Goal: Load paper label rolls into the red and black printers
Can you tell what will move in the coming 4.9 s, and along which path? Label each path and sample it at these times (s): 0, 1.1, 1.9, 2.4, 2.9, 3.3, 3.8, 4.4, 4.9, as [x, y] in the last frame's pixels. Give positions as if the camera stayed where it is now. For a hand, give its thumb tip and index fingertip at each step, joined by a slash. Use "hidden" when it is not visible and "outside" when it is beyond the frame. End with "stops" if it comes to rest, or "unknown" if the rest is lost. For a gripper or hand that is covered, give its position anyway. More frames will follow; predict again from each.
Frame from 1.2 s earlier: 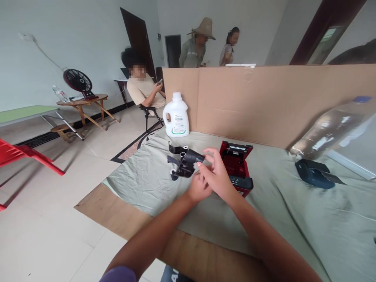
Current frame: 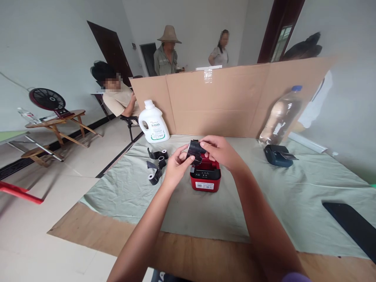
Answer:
red and black label printer: [206, 175] [206, 175] [205, 167] stops
black label roll: [195, 151] [203, 167] [203, 171] [205, 173] [204, 175] [204, 176] [204, 176] hidden hidden
left hand: [195, 156]/[191, 146] [194, 179]/[194, 176] [197, 185]/[197, 182] [194, 190]/[198, 192] [194, 192]/[198, 195] [195, 194]/[199, 196] [196, 193]/[199, 195] [192, 179]/[192, 176] [191, 176]/[193, 172]
right hand: [200, 144]/[198, 147] [207, 158]/[204, 161] [215, 139]/[216, 138] [218, 154]/[217, 150] [217, 163]/[216, 153] [216, 161]/[214, 154] [216, 164]/[215, 154] stops

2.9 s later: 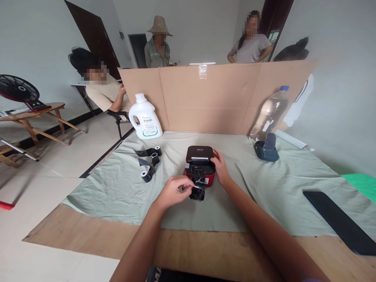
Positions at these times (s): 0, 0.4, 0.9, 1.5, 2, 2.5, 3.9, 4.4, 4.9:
red and black label printer: [200, 164] [200, 164] [200, 164] [200, 164] [200, 165] [201, 166] [154, 139] stops
left hand: [190, 187]/[194, 189] [191, 188]/[195, 191] [192, 188]/[195, 189] [187, 174]/[188, 171] [186, 171]/[188, 167] [188, 168]/[189, 160] [141, 138]/[145, 136] [153, 144]/[154, 140] [214, 202]/[218, 185]
right hand: [211, 158]/[211, 148] [211, 156]/[209, 150] [211, 159]/[209, 150] [210, 160]/[210, 150] [211, 161]/[210, 151] [210, 173]/[208, 157] unknown

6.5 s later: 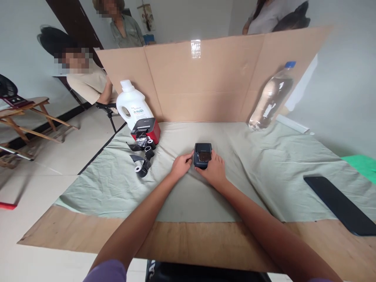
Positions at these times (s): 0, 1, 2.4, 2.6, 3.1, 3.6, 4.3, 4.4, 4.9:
black label roll: hidden hidden [204, 151] [203, 150] [204, 145] [102, 159] [108, 168] [109, 169] [114, 176]
left hand: [190, 160]/[196, 152] [189, 154]/[193, 159] [198, 143]/[200, 135] [201, 146]/[205, 145] [204, 148]/[206, 143] [107, 161]/[96, 164] [136, 149]/[134, 145] [147, 145]/[146, 141] [152, 145]/[155, 144]

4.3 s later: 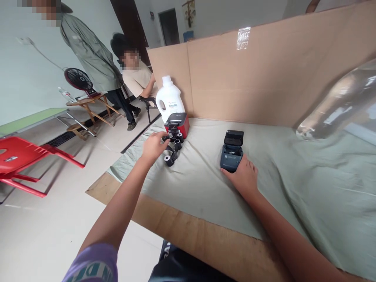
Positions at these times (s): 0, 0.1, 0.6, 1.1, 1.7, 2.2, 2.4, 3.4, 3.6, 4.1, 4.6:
black label roll: [180, 137] [180, 137] [180, 131] [200, 131] [230, 157] [226, 156] [226, 158] [231, 155] [232, 155] [230, 159] hidden
black label roll: [145, 153] [145, 154] [148, 161] stops
left hand: [168, 140]/[166, 136] [177, 138]/[177, 134] [181, 139]/[184, 138] [203, 134]/[201, 130] [239, 167]/[231, 161] [225, 148]/[229, 145] [224, 141]/[231, 145] [233, 167]/[227, 155] [233, 169]/[232, 162] [230, 173]/[233, 174] [231, 173]/[234, 174]
right hand: [224, 168]/[242, 154] [225, 168]/[241, 155] [225, 168]/[242, 154] [225, 167]/[243, 154] [235, 154]/[235, 158] [260, 143]/[259, 141] [237, 156]/[232, 149] [234, 148]/[237, 144] [235, 141]/[242, 130] [235, 151]/[233, 147] [234, 152]/[234, 146]

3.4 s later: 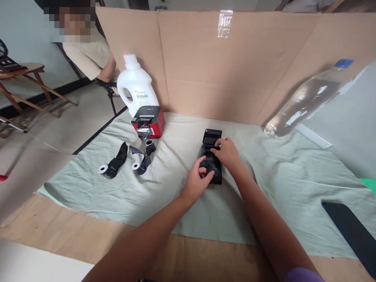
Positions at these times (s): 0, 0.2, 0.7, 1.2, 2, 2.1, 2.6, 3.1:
small black label printer: [211, 154] [212, 154] [211, 160] [209, 160] [210, 161] [210, 161] [210, 161] [296, 149]
left hand: [213, 171]/[206, 157] [213, 173]/[212, 165] [210, 178]/[213, 178] [211, 178]/[214, 178] [212, 177]/[214, 177] [212, 177]/[214, 177] [215, 184]/[221, 183] [223, 194]/[229, 189]
right hand: [213, 149]/[216, 144] [214, 141]/[221, 129] [215, 152]/[213, 147] [213, 153]/[213, 145] [213, 152]/[214, 144] [212, 151]/[215, 143] [199, 164]/[209, 143] [278, 148]/[287, 137]

